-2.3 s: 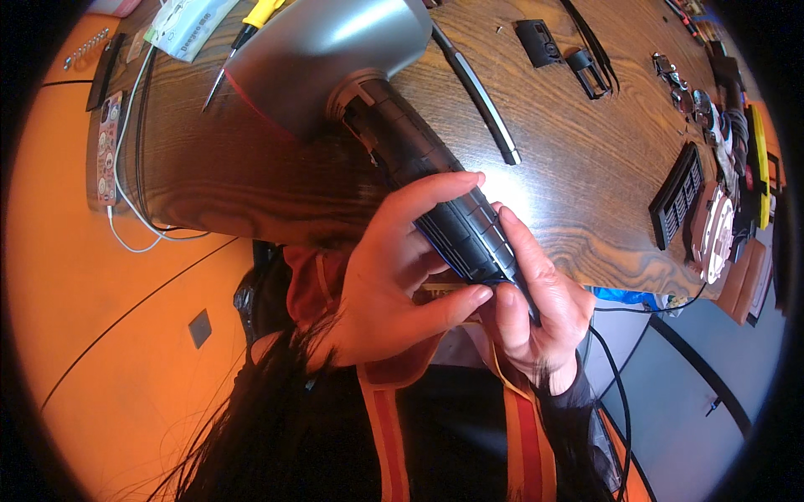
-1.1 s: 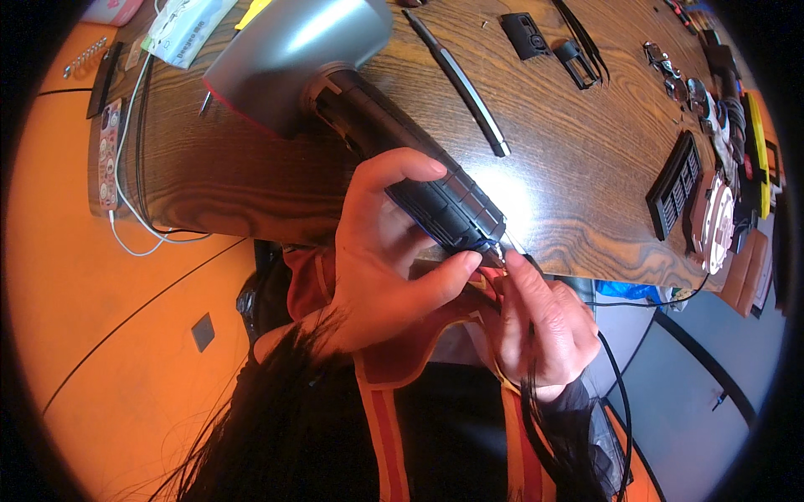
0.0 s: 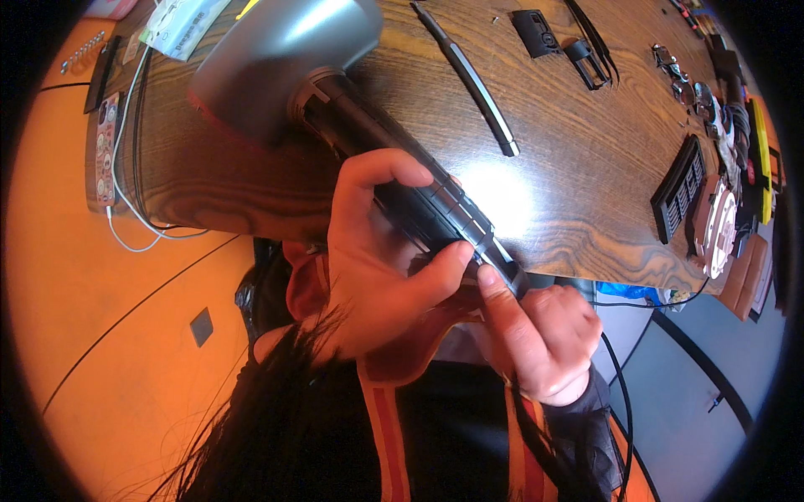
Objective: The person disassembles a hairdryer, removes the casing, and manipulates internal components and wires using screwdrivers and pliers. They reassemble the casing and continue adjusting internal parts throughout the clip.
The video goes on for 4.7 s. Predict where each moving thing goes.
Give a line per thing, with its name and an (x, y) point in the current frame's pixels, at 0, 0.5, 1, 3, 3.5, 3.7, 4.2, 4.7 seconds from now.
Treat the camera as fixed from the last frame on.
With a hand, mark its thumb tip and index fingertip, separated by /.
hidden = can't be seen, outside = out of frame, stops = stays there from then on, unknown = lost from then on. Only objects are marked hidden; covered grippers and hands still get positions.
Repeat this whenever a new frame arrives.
grey and pink hairdryer with open handle: (337, 107) (342, 105) (342, 105) (375, 72) (376, 84) (370, 78) (369, 75) (355, 77)
left hand: (462, 258)/(421, 167) (459, 243)/(416, 158) (458, 243)/(420, 155) (440, 171)/(431, 122) (455, 184)/(430, 127) (451, 180)/(424, 127) (453, 181)/(426, 120) (406, 171)/(432, 112)
right hand: (511, 303)/(489, 266) (507, 287)/(491, 260) (504, 296)/(492, 265) (477, 273)/(476, 258) (482, 288)/(469, 266) (469, 309)/(471, 264) (453, 166)/(453, 114) (398, 128)/(382, 73)

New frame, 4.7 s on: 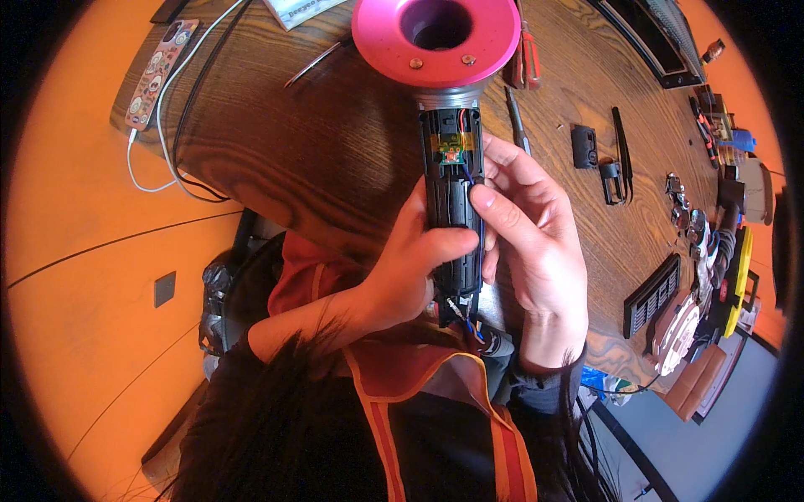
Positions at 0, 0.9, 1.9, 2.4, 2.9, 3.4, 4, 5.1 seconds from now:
grey and pink hairdryer with open handle: (450, 132) (455, 138) (464, 140) (463, 142) (465, 145) (458, 143) (461, 144) (450, 140)
left hand: (468, 228)/(490, 183) (427, 176)/(481, 176) (497, 247)/(492, 177) (502, 242)/(498, 184) (505, 242)/(497, 182) (499, 249)/(491, 176) (501, 251)/(494, 175) (496, 279)/(489, 165)
right hand: (474, 192)/(467, 136) (462, 200)/(470, 147) (514, 212)/(514, 170) (471, 302)/(486, 273) (483, 319)/(482, 289) (504, 304)/(520, 282) (475, 304)/(494, 298) (495, 296)/(528, 279)

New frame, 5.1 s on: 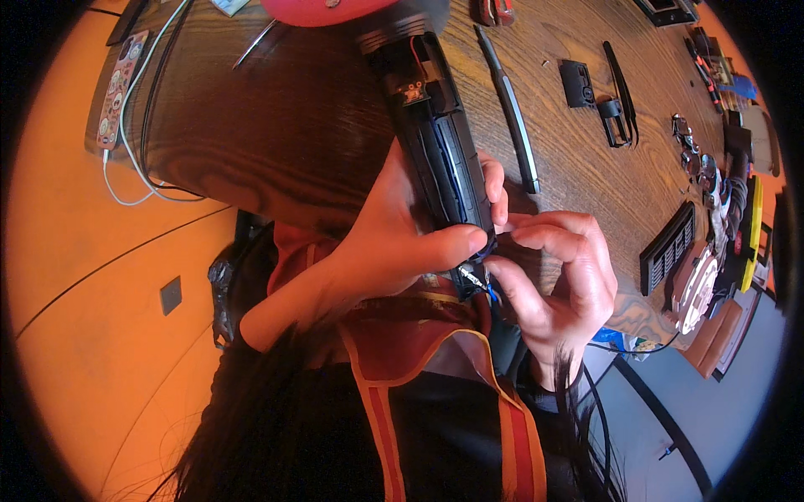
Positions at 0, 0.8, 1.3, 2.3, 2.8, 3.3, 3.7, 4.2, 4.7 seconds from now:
grey and pink hairdryer with open handle: (415, 90) (395, 89) (391, 88) (381, 89) (383, 88) (391, 88) (392, 88) (407, 88) (413, 88)
left hand: (486, 243)/(467, 113) (481, 234)/(466, 103) (477, 239)/(465, 100) (469, 254)/(454, 105) (467, 254)/(460, 95) (476, 253)/(463, 95) (474, 252)/(464, 96) (479, 223)/(457, 102) (482, 216)/(461, 111)
right hand: (493, 261)/(528, 240) (487, 289)/(511, 278) (488, 264)/(506, 255) (485, 278)/(505, 254) (480, 284)/(485, 255) (482, 285)/(487, 253) (484, 283)/(487, 255) (489, 288)/(485, 248) (491, 289)/(497, 259)

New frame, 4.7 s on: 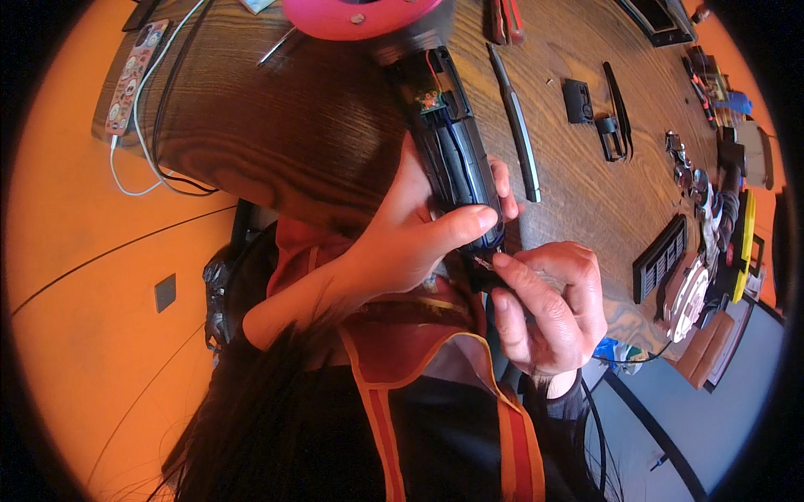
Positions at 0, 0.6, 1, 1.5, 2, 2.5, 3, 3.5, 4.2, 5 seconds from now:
grey and pink hairdryer with open handle: (431, 98) (453, 94) (471, 92) (487, 98) (480, 96) (471, 98) (474, 95) (449, 96) (450, 124) (421, 129)
left hand: (490, 218)/(472, 122) (498, 232)/(472, 128) (506, 232)/(470, 122) (506, 239)/(466, 124) (507, 244)/(478, 123) (503, 239)/(473, 123) (517, 253)/(479, 137) (497, 217)/(477, 140) (488, 203)/(480, 146) (474, 193)/(462, 142)
right hand: (495, 289)/(503, 258) (474, 160)/(452, 129) (482, 138)/(462, 126) (490, 141)/(473, 129) (497, 147)/(462, 122) (477, 175)/(473, 142) (477, 195)/(472, 122) (529, 253)/(549, 189) (494, 288)/(517, 269) (473, 302)/(493, 292)

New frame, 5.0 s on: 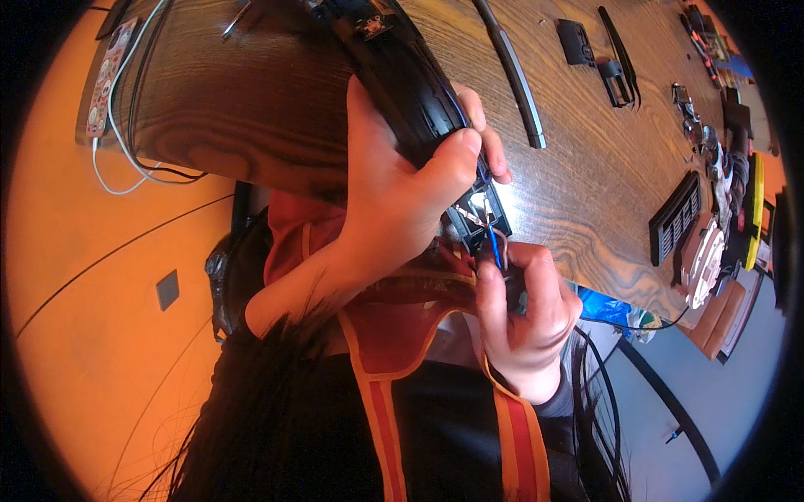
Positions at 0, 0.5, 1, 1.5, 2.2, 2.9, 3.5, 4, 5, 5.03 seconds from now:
grey and pink hairdryer with open handle: (402, 75) (410, 61) (457, 52) (457, 55) (441, 57) (411, 49) (409, 45) (416, 42) (434, 36) (433, 37)
left hand: (469, 136)/(450, 83) (481, 114)/(471, 61) (531, 89)/(525, 71) (536, 92)/(540, 71) (521, 101)/(526, 79) (508, 118)/(493, 71) (507, 132)/(493, 77) (542, 130)/(478, 69) (517, 178)/(496, 66) (517, 181)/(491, 66)
right hand: (480, 267)/(501, 256) (513, 223)/(527, 214) (525, 213)/(555, 230) (540, 200)/(580, 188) (525, 204)/(533, 200) (519, 224)/(558, 176) (501, 226)/(545, 173) (498, 209)/(548, 154) (521, 207)/(571, 153) (521, 207)/(571, 152)

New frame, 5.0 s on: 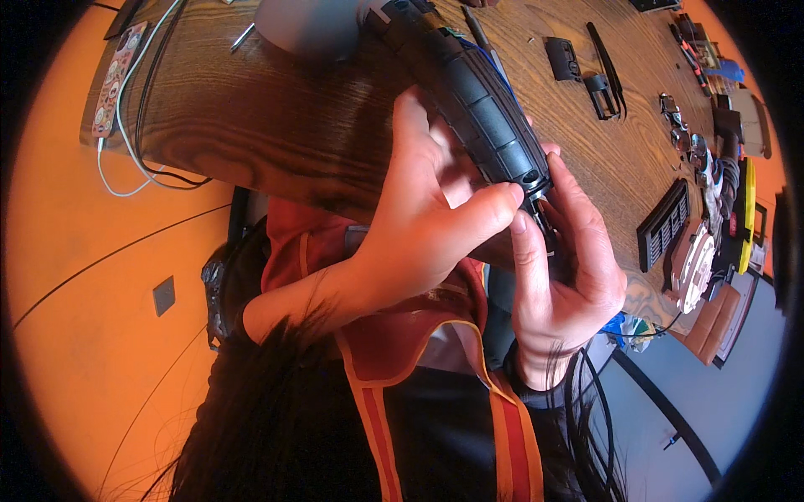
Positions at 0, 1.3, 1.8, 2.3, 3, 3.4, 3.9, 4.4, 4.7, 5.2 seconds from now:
grey and pink hairdryer with open handle: (427, 56) (423, 63) (398, 60) (369, 47) (370, 26) (397, 26) (508, 67) (501, 67) (420, 54) outside
left hand: (502, 190)/(480, 83) (503, 196)/(479, 97) (481, 197)/(482, 95) (471, 145)/(449, 77) (490, 160)/(475, 32) (514, 163)/(479, 61) (541, 252)/(533, 124) (516, 245)/(508, 122) (489, 252)/(500, 184) (400, 184)/(417, 53)
right hand: (507, 214)/(554, 162) (509, 214)/(547, 167) (499, 214)/(532, 171) (477, 273)/(542, 235) (526, 259)/(476, 265) (511, 266)/(498, 248) (568, 240)/(587, 153) (481, 201)/(493, 109) (473, 213)/(487, 114) (566, 85)/(566, 67)

